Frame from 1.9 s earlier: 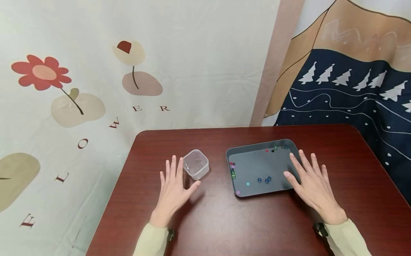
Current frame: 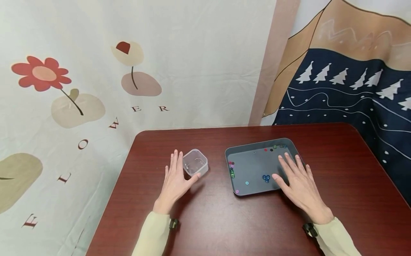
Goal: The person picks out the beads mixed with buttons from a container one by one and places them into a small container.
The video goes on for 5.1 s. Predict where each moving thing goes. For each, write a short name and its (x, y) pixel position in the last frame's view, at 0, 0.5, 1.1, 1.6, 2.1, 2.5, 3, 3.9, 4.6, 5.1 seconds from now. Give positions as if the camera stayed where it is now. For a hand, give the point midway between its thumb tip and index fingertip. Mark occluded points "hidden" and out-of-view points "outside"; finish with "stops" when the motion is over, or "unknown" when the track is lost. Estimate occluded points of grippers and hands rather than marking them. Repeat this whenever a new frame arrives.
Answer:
blue bead: (268, 176) (268, 176) (268, 176) (268, 176) (268, 176) (268, 176) (267, 177) (259, 167) (235, 162) (211, 156)
right hand: (272, 167) (266, 170) (267, 171) (265, 172) (264, 174) (262, 176) (262, 179) (253, 170) (229, 164) (204, 159)

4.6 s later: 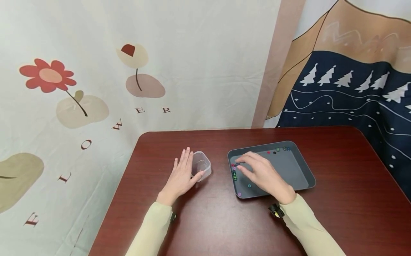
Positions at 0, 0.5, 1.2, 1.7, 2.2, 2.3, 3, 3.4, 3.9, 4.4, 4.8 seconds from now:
blue bead: (238, 164) (213, 158) (202, 158) (201, 161) hidden hidden hidden hidden hidden hidden hidden
right hand: (231, 167) (206, 160) (194, 159) (193, 161) (210, 164) (215, 165) (256, 170) (263, 173) (266, 178) (266, 180) (265, 182)

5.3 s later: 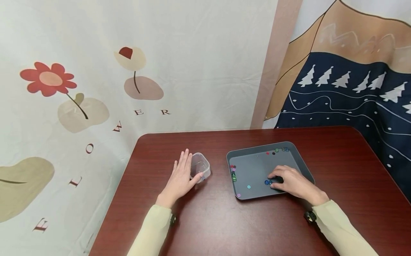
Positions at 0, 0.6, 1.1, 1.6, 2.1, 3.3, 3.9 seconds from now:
blue bead: (270, 182) (270, 181) (270, 180) (271, 175) (268, 169) (249, 165) (230, 168)
right hand: (265, 184) (265, 183) (265, 182) (266, 178) (263, 172) (244, 168) (224, 171)

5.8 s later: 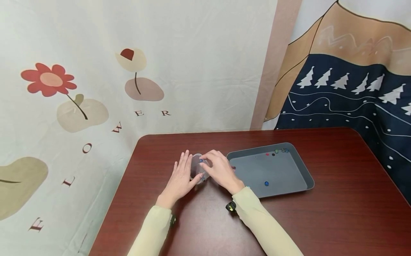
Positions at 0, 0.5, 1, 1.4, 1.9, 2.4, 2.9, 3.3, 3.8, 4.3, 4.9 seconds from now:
blue bead: (201, 161) (200, 162) (206, 168) stops
right hand: (194, 162) (194, 163) (198, 162) (208, 165) (229, 170) (256, 170) (264, 173) (264, 175) (263, 177) (261, 180) (260, 182)

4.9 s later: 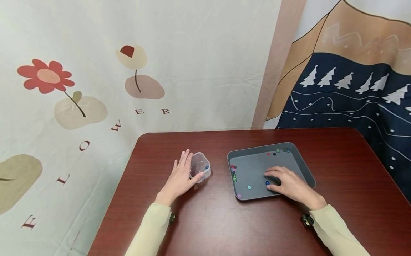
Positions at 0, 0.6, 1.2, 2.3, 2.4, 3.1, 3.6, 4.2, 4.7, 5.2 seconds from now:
blue bead: (267, 183) (267, 183) (267, 183) (263, 175) (261, 174) (242, 169) (224, 162) (205, 156) (199, 156) (197, 161)
right hand: (261, 182) (261, 184) (262, 185) (258, 178) (257, 177) (236, 172) (218, 165) (199, 158) (191, 158) (190, 162)

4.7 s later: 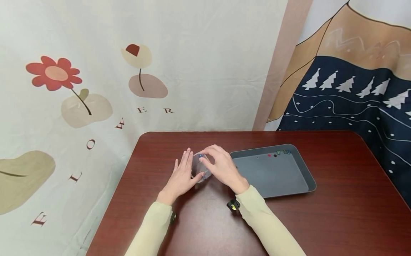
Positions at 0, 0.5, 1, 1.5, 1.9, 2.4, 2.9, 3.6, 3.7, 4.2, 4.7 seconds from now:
blue bead: (201, 156) (199, 161) (198, 162) stops
right hand: (194, 158) (192, 162) (201, 163) (222, 160) (234, 166) (235, 176) (232, 179) (229, 181) stops

